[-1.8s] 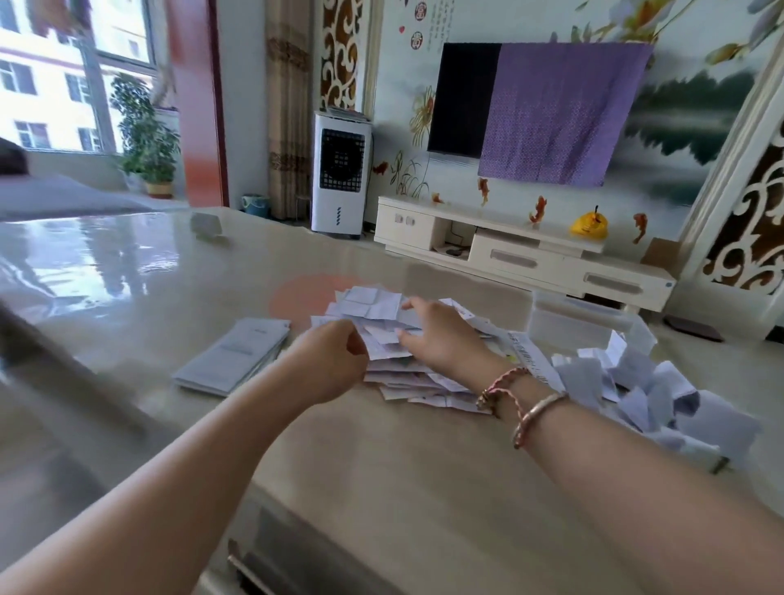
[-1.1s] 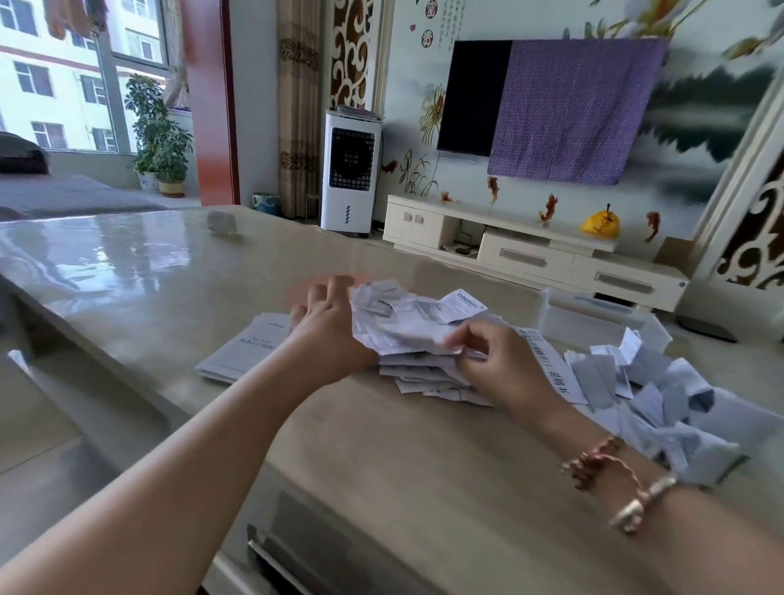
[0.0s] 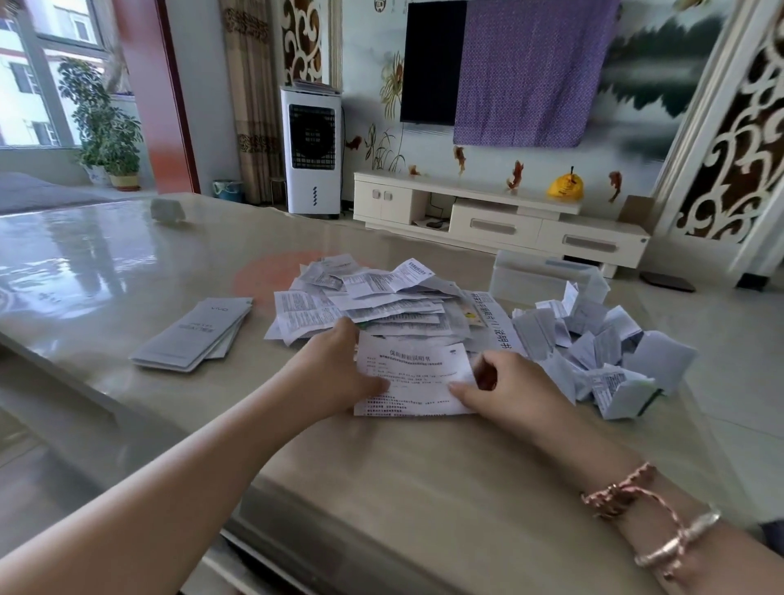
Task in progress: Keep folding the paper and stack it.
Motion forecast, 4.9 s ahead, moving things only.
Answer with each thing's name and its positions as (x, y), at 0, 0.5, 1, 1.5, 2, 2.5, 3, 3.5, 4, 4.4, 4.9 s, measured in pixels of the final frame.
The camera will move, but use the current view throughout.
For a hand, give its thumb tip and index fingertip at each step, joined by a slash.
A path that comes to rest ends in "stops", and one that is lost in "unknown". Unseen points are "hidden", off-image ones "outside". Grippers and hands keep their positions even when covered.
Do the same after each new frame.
white printed leaflet with small black logo: (413, 378) (418, 388) (420, 388) (418, 385) (429, 387) (419, 385) (417, 387) (420, 373) stops
left hand: (387, 379)/(362, 341) (383, 363)/(388, 344) (390, 368)/(392, 354) (398, 370)/(398, 356) (416, 393)/(395, 355) (355, 400)/(402, 349) (419, 418)/(409, 379) (392, 365)/(379, 382) (386, 349)/(366, 346) (387, 352)/(365, 342) (404, 353)/(386, 343)
right hand: (446, 380)/(469, 378) (446, 375)/(438, 351) (452, 378)/(439, 361) (427, 377)/(434, 346) (461, 400)/(461, 361) (481, 401)/(456, 361) (429, 411)/(418, 385) (450, 362)/(460, 376) (439, 347)/(458, 348) (441, 346)/(458, 347) (407, 368)/(438, 340)

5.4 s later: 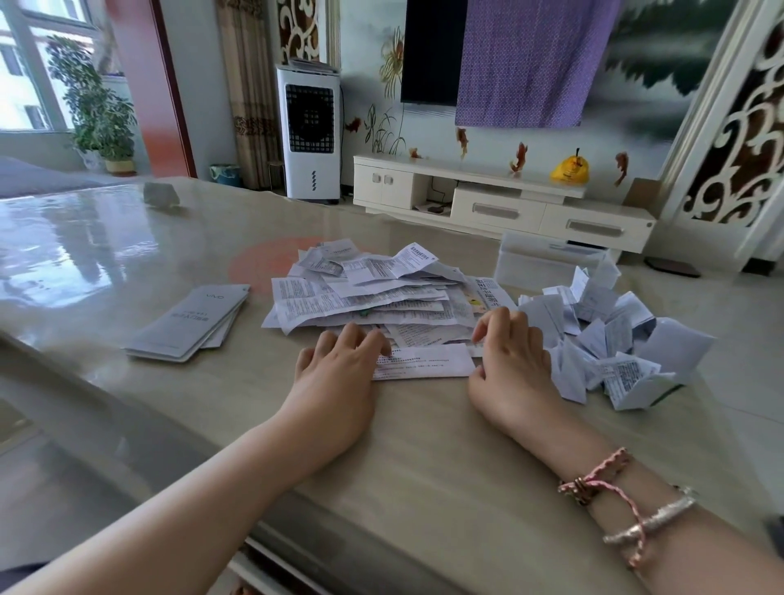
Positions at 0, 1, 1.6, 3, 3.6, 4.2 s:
white printed leaflet with small black logo: (424, 362) (414, 375) (398, 372) (402, 379) (383, 342) (283, 299)
left hand: (354, 372)/(393, 336) (367, 369)/(404, 373) (384, 366)/(376, 345) (407, 392)/(385, 359) (385, 324)/(369, 340) (264, 306)/(273, 292)
right hand: (487, 361)/(477, 333) (427, 376)/(422, 374) (401, 365)/(410, 331) (421, 381)/(424, 356) (400, 344)/(392, 335) (339, 291)/(334, 282)

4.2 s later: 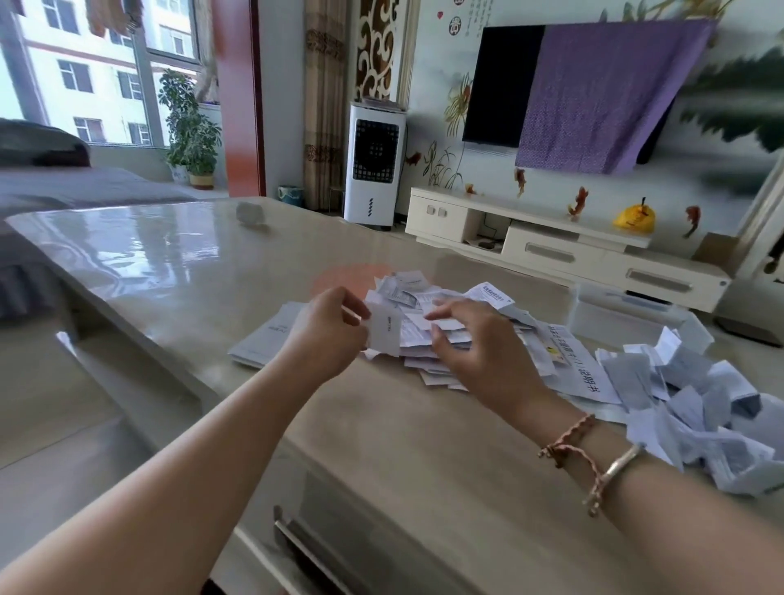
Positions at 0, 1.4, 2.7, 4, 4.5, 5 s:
white printed leaflet with small black logo: (383, 329) (352, 340) (345, 338) stops
white paper slip with blank back: (466, 301) (479, 390) (491, 427) (489, 412) (494, 416) (488, 418)
left hand: (359, 332)/(370, 319) (335, 342)/(334, 336) (492, 440)/(477, 407) (478, 406)/(463, 388) (475, 409)/(468, 384) (479, 427)/(485, 406)
right hand: (432, 327)/(425, 317) (507, 392)/(496, 385) (470, 435)/(494, 378) (495, 406)/(512, 390) (510, 414)/(519, 384) (505, 428)/(488, 409)

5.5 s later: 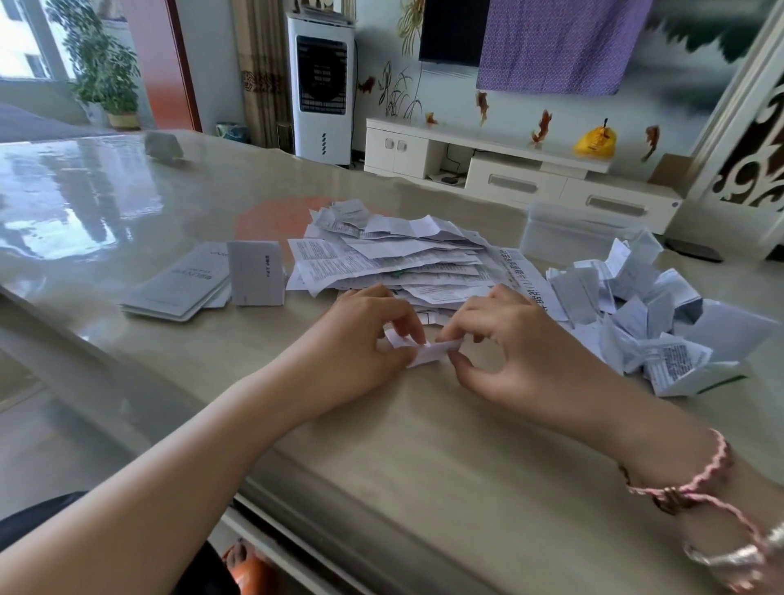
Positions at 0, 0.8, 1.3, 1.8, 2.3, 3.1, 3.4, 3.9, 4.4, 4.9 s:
white paper slip with blank back: (420, 350) (418, 344) (415, 346) (328, 313) (251, 284) hidden hidden (263, 313) stops
white slip with dense print: (410, 228) (410, 228) (410, 228) (410, 228) (410, 228) (384, 232) (375, 250) (422, 302) (449, 315) (431, 334)
left hand: (416, 345)/(428, 341) (406, 343)/(411, 328) (396, 337)/(409, 328) (284, 244)/(295, 241) (231, 260)/(240, 250) (264, 273)/(286, 259) (280, 254)/(302, 240) (422, 269)/(414, 289) (435, 320)/(429, 300) (423, 333)/(404, 294)
right hand: (446, 355)/(436, 353) (398, 352)/(428, 315) (429, 354)/(426, 327) (409, 293)/(402, 287) (274, 287)/(258, 282) (377, 243)/(390, 212) (404, 239)/(393, 233) (467, 319)/(452, 313) (470, 283)/(463, 266) (444, 316)/(449, 282)

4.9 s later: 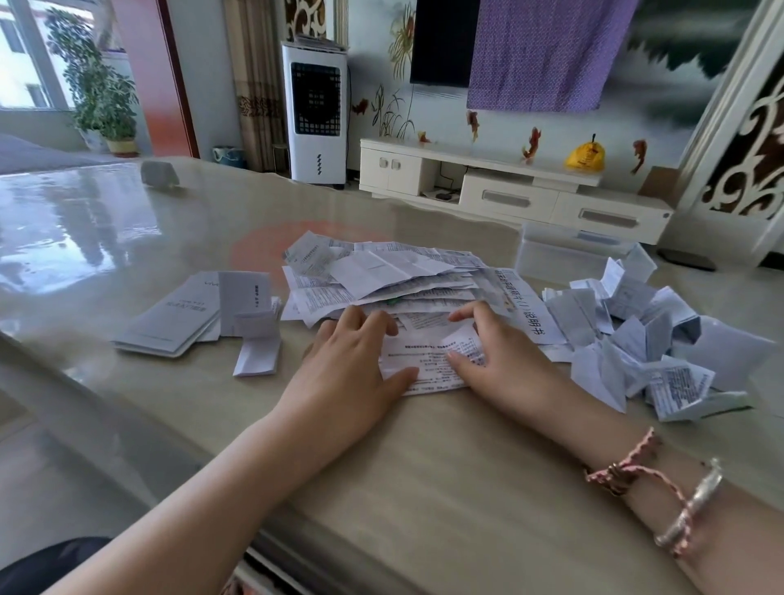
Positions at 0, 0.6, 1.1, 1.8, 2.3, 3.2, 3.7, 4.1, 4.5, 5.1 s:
left hand: (421, 362)/(400, 322) (411, 345)/(400, 315) (423, 354)/(419, 338) (435, 361)/(422, 337) (393, 365)/(430, 338) (413, 331)/(394, 319) (410, 335)/(394, 327) (408, 335)/(394, 326) (410, 337)/(396, 325) (419, 346)/(411, 334)
right hand: (442, 343)/(446, 308) (444, 324)/(442, 301) (434, 361)/(448, 307) (476, 360)/(467, 322) (446, 381)/(430, 349) (442, 342)/(476, 355) (442, 337)/(469, 346) (442, 334)/(468, 329) (453, 355)/(473, 324) (459, 355)/(465, 335)

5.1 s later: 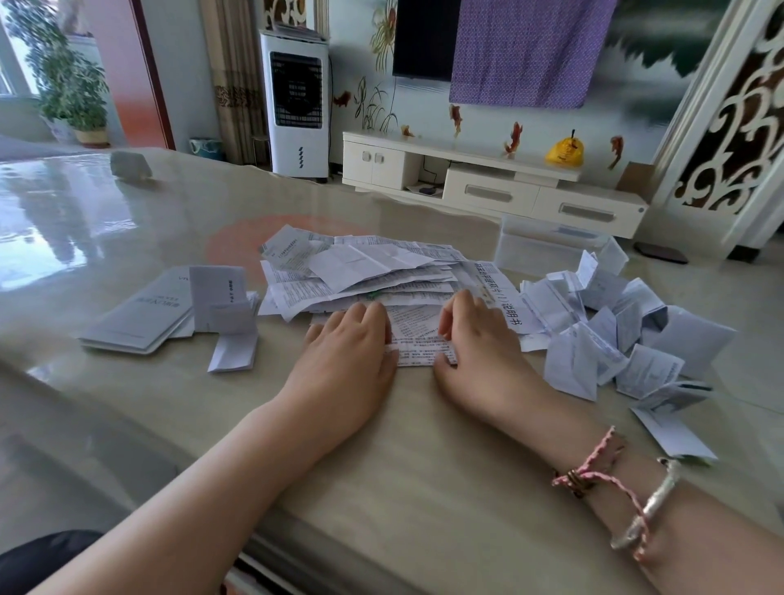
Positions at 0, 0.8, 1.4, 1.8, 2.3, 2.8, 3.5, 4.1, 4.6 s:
white slip with dense print: (420, 353) (392, 358) (386, 361) (386, 363) (395, 364) (388, 370) (220, 235) hidden hidden
white leaflet with bold heading: (289, 247) (289, 247) (289, 247) (289, 247) (289, 247) (289, 247) (289, 247) (290, 254) (317, 265)
left hand: (396, 338)/(389, 327) (379, 352)/(390, 344) (380, 360)/(365, 324) (376, 357)/(378, 333) (401, 368)/(384, 357) (368, 364)/(379, 352) (136, 259)/(165, 248) (185, 247)/(211, 241) (225, 234)/(246, 239)
right hand: (436, 346)/(442, 326) (425, 371)/(398, 368) (381, 365)/(386, 333) (374, 364)/(368, 331) (409, 367)/(432, 337) (392, 385)/(387, 375) (263, 237)/(241, 229) (286, 279)/(302, 236) (356, 281)/(346, 263)

